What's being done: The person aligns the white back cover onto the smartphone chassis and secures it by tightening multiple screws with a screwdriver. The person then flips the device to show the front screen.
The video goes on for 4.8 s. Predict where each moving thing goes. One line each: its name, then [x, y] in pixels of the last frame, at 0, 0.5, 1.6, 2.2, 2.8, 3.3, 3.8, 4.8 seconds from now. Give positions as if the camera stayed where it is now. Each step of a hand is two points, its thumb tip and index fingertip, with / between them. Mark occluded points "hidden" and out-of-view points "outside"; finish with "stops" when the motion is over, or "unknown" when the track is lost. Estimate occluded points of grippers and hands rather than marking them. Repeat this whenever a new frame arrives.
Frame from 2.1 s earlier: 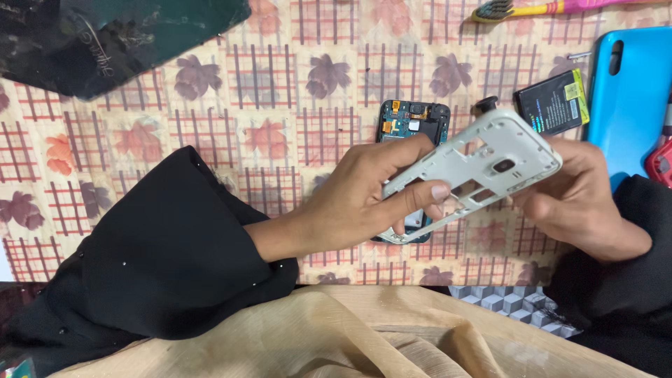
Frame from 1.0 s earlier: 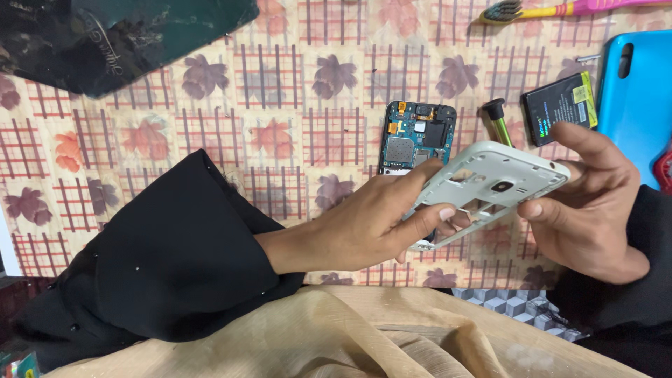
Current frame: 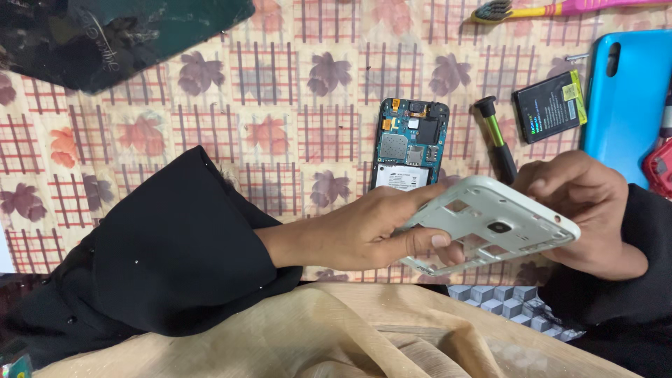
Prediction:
white phone back cover frame: [478, 228] [490, 233] [450, 230] [446, 181] [415, 165] [424, 176] [430, 168] [446, 165]
smartphone chassis with circuit board: [407, 166] [407, 166] [407, 166] [407, 166] [407, 166] [401, 184] [418, 175] [433, 172]
left hand: [442, 238]/[476, 192] [444, 250]/[457, 220] [433, 240]/[409, 231] [419, 151]/[410, 92] [393, 169]/[406, 83] [395, 187]/[415, 111] [405, 177]/[432, 91] [426, 169]/[426, 87]
right hand: [523, 231]/[533, 196] [543, 248]/[537, 237] [508, 268]/[495, 254] [485, 149]/[502, 113] [446, 153]/[449, 112] [458, 165]/[475, 94] [451, 196]/[467, 109] [470, 183]/[499, 102]

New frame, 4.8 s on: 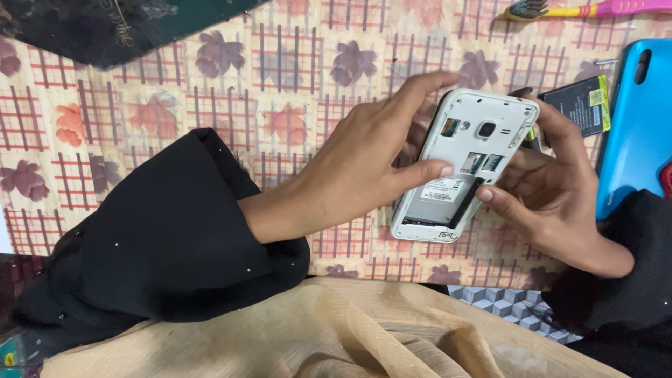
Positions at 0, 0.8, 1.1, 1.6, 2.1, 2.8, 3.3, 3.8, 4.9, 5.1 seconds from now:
white phone back cover frame: [464, 165] [480, 164] [500, 145] [515, 153] [516, 182] [489, 197] [462, 234] [484, 172] [535, 131] [528, 164]
smartphone chassis with circuit board: [458, 171] [475, 170] [493, 153] [509, 159] [510, 187] [484, 201] [459, 236] [479, 180] [525, 141] [521, 170]
left hand: [445, 168]/[450, 83] [446, 183]/[440, 131] [433, 216]/[419, 197] [410, 203]/[426, 176] [403, 225]/[423, 193] [460, 208]/[456, 194] [467, 239]/[456, 216] [449, 200]/[453, 186] [444, 209]/[439, 189] [454, 231]/[452, 194]
right hand: [487, 185]/[524, 103] [497, 188]/[507, 148] [505, 174]/[522, 129] [467, 211]/[481, 184] [573, 170]/[562, 138] [529, 176]/[516, 160] [507, 191]/[492, 184] [504, 187]/[492, 158] [526, 189]/[516, 166] [515, 198]/[510, 173]

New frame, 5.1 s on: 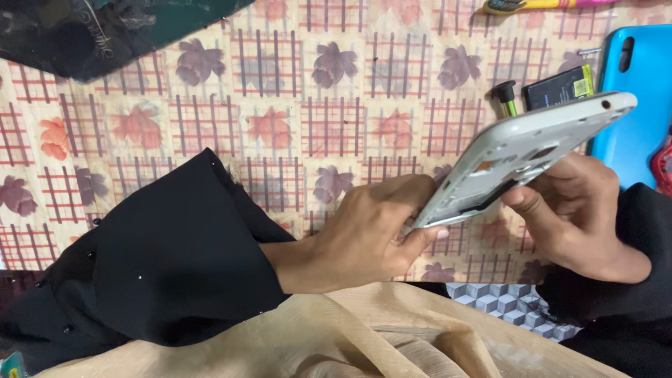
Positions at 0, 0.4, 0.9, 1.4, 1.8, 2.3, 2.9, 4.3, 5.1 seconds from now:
white phone back cover frame: [514, 160] [512, 149] [446, 181] [399, 167] stops
smartphone chassis with circuit board: [507, 166] [504, 158] [441, 190] [398, 176] stops
black and green screwdriver: [511, 109] [511, 109] [511, 109] [511, 109] [505, 136] [546, 148] [585, 187] [520, 118] [478, 113]
left hand: [444, 229]/[441, 192] [436, 219]/[439, 185] [445, 171]/[447, 113] [390, 120]/[397, 96] [309, 50]/[318, 45] [325, 96]/[319, 100] [430, 172]/[421, 172] [412, 119]/[398, 72] [396, 96]/[390, 54]
right hand: [504, 194]/[498, 169] [535, 172]/[517, 149] [491, 196]/[468, 171] [496, 138]/[495, 112] [514, 126]/[536, 74] [538, 152]/[583, 126] [562, 176]/[560, 166] [492, 132]/[618, 111] [459, 113]/[557, 98]

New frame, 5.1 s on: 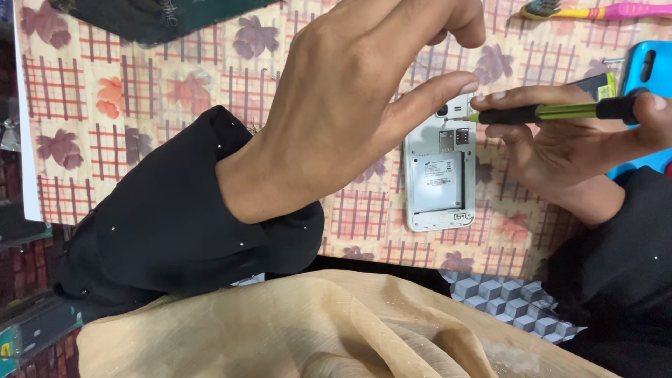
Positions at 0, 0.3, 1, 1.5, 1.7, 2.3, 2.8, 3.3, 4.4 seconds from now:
black and green screwdriver: [546, 113] [530, 107] [544, 114] [539, 116] [537, 107] [561, 83] [520, 208] [503, 237] [559, 208]
left hand: [449, 91]/[454, 45] [453, 86]/[455, 37] [347, 62]/[351, 46] [303, 67]/[310, 63] [294, 67]/[290, 67] [401, 170]/[396, 152] [409, 202]/[409, 176] [405, 221]/[414, 191] [403, 180]/[409, 152]
right hand: [502, 115]/[623, 106] [491, 111]/[579, 79] [532, 115]/[599, 100] [504, 122]/[613, 105] [504, 104]/[576, 87] [499, 99]/[600, 51] [603, 220]/[496, 197] [601, 257]/[471, 217] [520, 215]/[513, 183]

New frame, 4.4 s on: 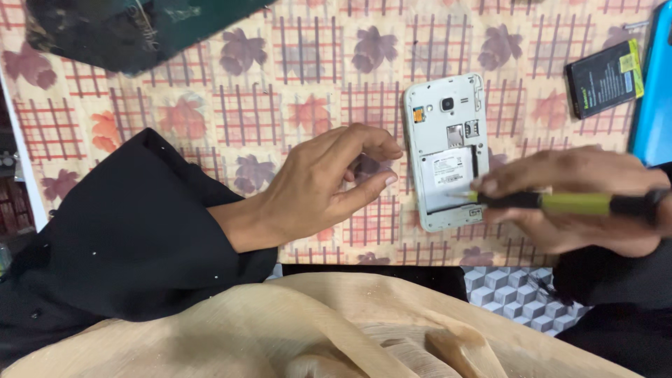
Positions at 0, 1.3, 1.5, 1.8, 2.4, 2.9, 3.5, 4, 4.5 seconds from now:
black and green screwdriver: [551, 202] [514, 270] [511, 271] [516, 275] [520, 282] [511, 278] [511, 283] [510, 263] [569, 255]
left hand: [388, 182]/[392, 152] [394, 239]/[413, 209] [395, 233]/[412, 209] [367, 129]/[360, 116] [254, 87]/[249, 66] [231, 67]/[239, 70] [327, 113]/[332, 86] [386, 187]/[387, 167] [412, 241]/[426, 211]
right hand: [512, 211]/[503, 178] [577, 307]/[482, 245] [552, 307]/[470, 260] [572, 327]/[460, 270] [596, 313]/[500, 267] [558, 307]/[478, 249] [567, 323]/[467, 260] [564, 293]/[478, 245] [519, 255]/[482, 234]

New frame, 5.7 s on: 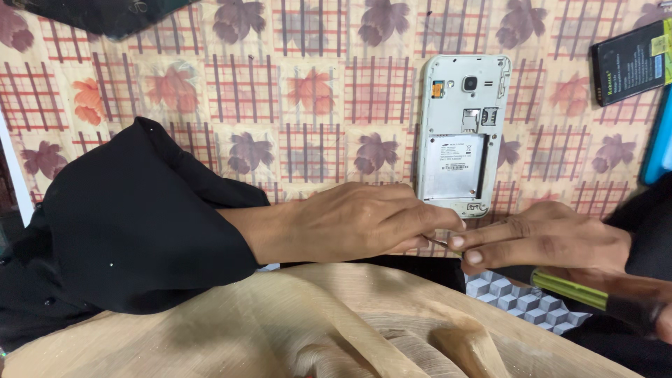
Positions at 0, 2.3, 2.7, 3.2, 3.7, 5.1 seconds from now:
black and green screwdriver: [551, 281] [493, 277] [494, 268] [501, 259] [501, 248] [564, 264]
left hand: [423, 257]/[453, 227] [216, 31]/[205, 9] [239, 48]/[226, 38] [371, 84]/[368, 85] [400, 154]/[390, 130] [404, 211]/[410, 173]
right hand: [552, 276]/[488, 254] [533, 325]/[463, 255] [545, 304]/[462, 236] [543, 288]/[472, 241] [571, 285]/[476, 249] [528, 274]/[512, 239]

